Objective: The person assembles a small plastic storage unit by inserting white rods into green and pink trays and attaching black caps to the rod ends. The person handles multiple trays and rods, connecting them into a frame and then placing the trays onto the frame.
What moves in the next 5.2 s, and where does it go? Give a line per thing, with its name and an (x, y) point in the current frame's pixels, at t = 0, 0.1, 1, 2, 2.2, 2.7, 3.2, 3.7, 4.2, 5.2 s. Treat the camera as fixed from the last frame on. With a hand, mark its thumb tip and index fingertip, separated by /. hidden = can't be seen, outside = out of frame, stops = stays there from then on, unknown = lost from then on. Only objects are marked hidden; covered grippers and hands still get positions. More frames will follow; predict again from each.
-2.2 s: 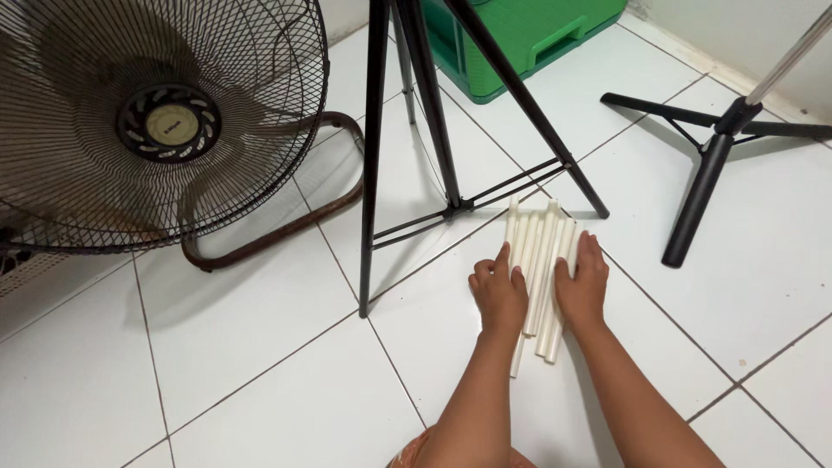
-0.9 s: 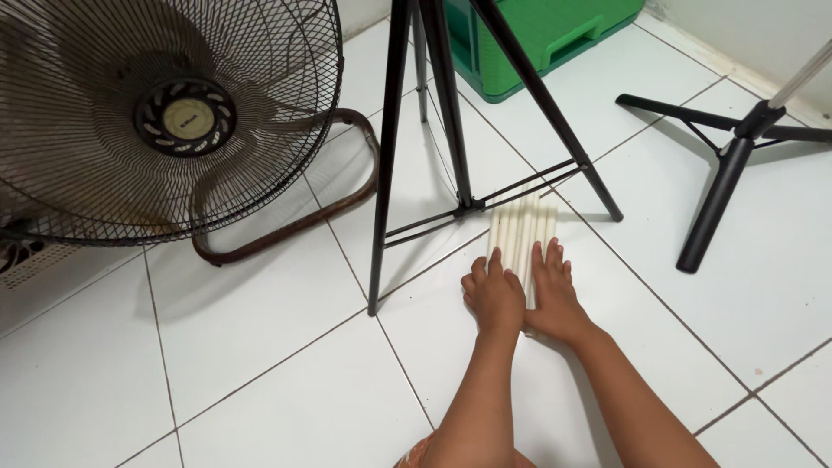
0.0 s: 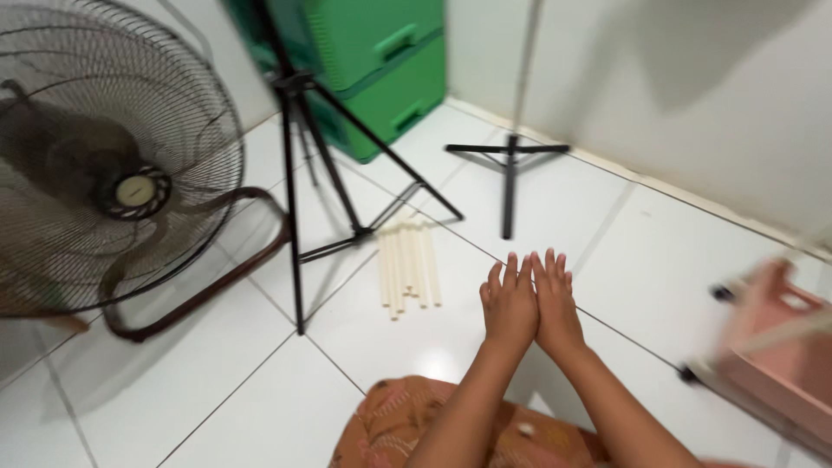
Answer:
pink tray with wheels: (780, 351) (780, 351) (780, 351) (780, 351) (780, 351) (780, 351) (780, 351) (780, 351) (780, 351) outside
left hand: (531, 287)/(526, 258) (572, 291)/(570, 258) outside unknown
right hand: (524, 295)/(536, 255) (565, 298)/(582, 254) outside unknown

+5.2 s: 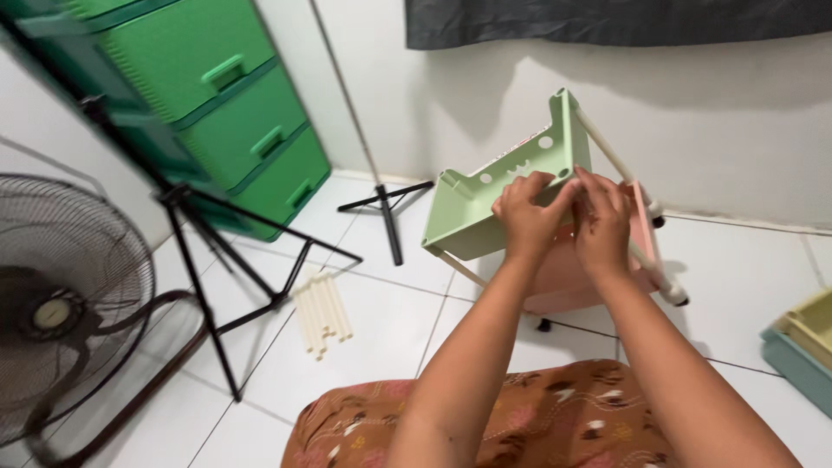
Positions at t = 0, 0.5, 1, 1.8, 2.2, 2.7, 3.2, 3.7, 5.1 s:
light green plastic tray: (501, 195) (433, 210) (430, 240) (428, 238) (430, 239) (431, 246) (431, 251) (418, 277) (423, 274)
pink tray with wheels: (578, 270) (557, 230) (556, 237) (555, 233) (560, 236) (562, 239) (558, 234) (564, 258) (574, 275)
white plastic rod: (637, 252) (508, 241) (493, 257) (496, 257) (499, 261) (491, 266) (490, 266) (489, 308) (480, 328)
white plastic rod: (602, 143) (474, 164) (460, 184) (459, 184) (462, 186) (464, 189) (458, 190) (451, 214) (469, 219)
left hand: (576, 187)/(554, 185) (411, 224)/(415, 241) (412, 247)/(408, 249) (407, 242)/(405, 247) (408, 243)/(406, 249) (409, 248)/(407, 256) (408, 250)/(405, 259) (386, 259)/(376, 256) (386, 217)/(392, 227)
right hand: (575, 198)/(577, 171) (434, 242)/(430, 220) (425, 273)/(424, 257) (424, 273)/(433, 263) (424, 276)/(436, 264) (428, 281)/(458, 269) (431, 284)/(465, 274) (424, 239)/(429, 224) (398, 223)/(411, 219)

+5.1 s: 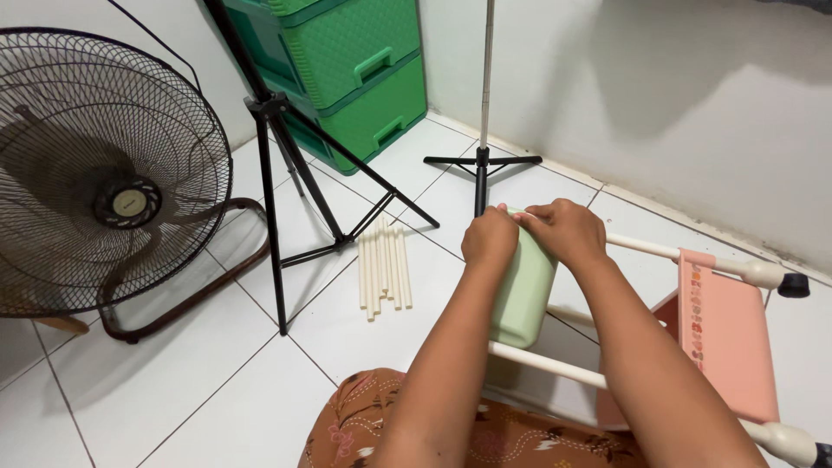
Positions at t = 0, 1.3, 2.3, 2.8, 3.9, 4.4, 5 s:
pink tray with wheels: (715, 344) (724, 345) (677, 350) (696, 313) (696, 303) stops
white plastic rod: (572, 372) (582, 375) (603, 365) (583, 349) (602, 345) stops
white plastic rod: (607, 238) (611, 239) (615, 230) (612, 220) stops
left hand: (501, 206)/(501, 218) (508, 208)/(504, 224) (503, 207)/(502, 225) (710, 327)/(690, 310) (747, 375)/(741, 311) (727, 377)/(697, 350) (726, 377)/(687, 359)
right hand: (515, 219)/(530, 216) (526, 223)/(536, 218) (631, 267)/(638, 235) (744, 318)/(750, 288) (749, 314)/(760, 290) stops

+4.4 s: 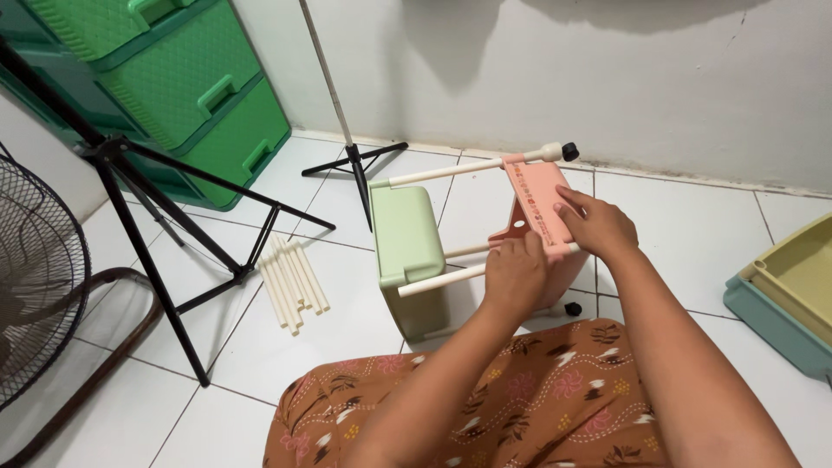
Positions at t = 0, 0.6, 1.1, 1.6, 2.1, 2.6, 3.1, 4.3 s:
pink tray with wheels: (543, 221) (542, 221) (542, 221) (541, 220) (535, 210) (538, 205) (531, 238) (531, 238)
white plastic rod: (471, 272) (469, 274) (468, 273) (469, 272) (472, 271) (470, 264) (450, 187) (253, 227)
left hand: (554, 260)/(531, 249) (553, 261)/(529, 259) (555, 258)/(529, 267) (548, 257)/(530, 251) (546, 255)/(536, 253) (549, 229)/(530, 231) (435, 138)/(446, 130) (268, 269)/(258, 252)
right hand: (555, 208)/(560, 190) (556, 209)/(559, 190) (556, 208)/(559, 192) (559, 207)/(557, 191) (550, 212)/(546, 199) (564, 202)/(548, 194) (462, 227)/(471, 188) (279, 259)/(275, 249)

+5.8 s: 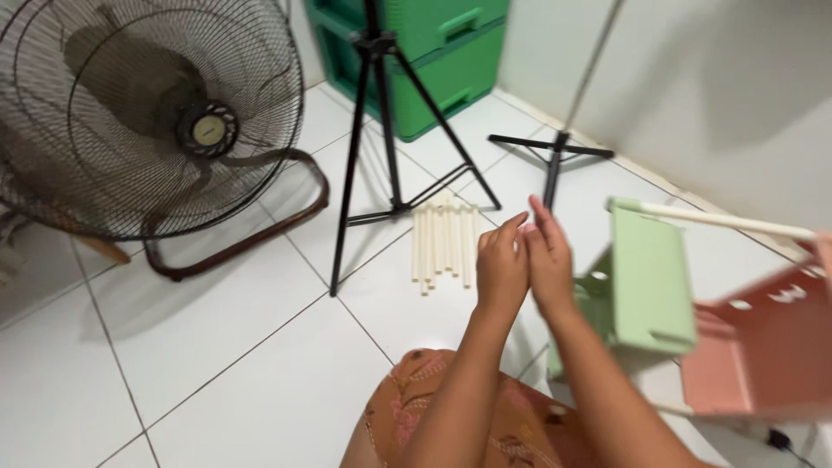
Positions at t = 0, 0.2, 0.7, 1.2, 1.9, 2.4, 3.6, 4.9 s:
light green plastic tray: (637, 292) (637, 292) (590, 309) (607, 326) (610, 326) (626, 326) (618, 292) (618, 292)
pink tray with wheels: (767, 344) (767, 344) (767, 344) (767, 344) (767, 344) (767, 344) (756, 395) (754, 400)
white plastic rod: (728, 222) (728, 222) (705, 249) (717, 259) (732, 267) (707, 255) (712, 248) (700, 257)
left hand: (524, 237)/(524, 220) (627, 261)/(596, 235) (567, 289)/(563, 247) (609, 225)/(585, 232) (594, 223)/(582, 236) (626, 237)/(607, 219) (769, 276)/(746, 244) (779, 285)/(761, 273)
right hand: (532, 230)/(532, 204) (631, 260)/(645, 236) (659, 266)/(670, 236) (622, 234)/(624, 228) (611, 236)/(634, 253) (732, 244)/(741, 241) outside (809, 299)/(823, 290)

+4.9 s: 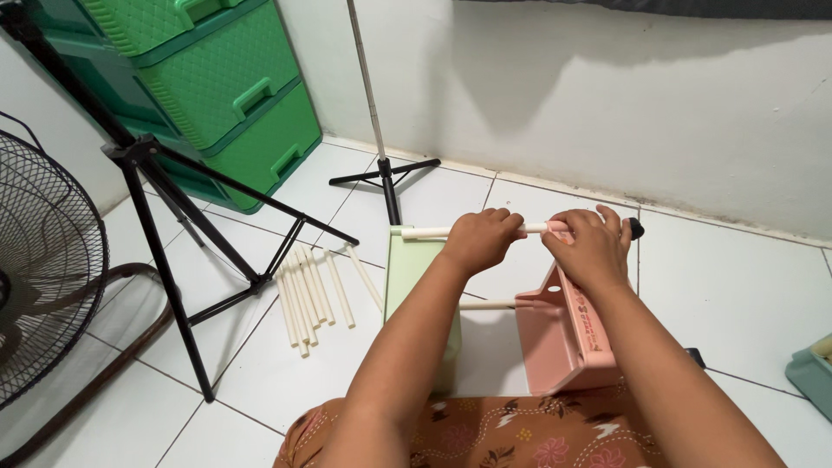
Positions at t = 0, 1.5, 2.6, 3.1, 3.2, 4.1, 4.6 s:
white plastic rod: (474, 231) (475, 233) (473, 228) (472, 235) (472, 237) (472, 233) (460, 203)
left hand: (522, 234)/(511, 229) (519, 242)/(518, 227) (524, 234)/(521, 225) (523, 240)/(515, 232) (524, 237)/(512, 233) (516, 234)/(509, 233) (495, 218)/(510, 210)

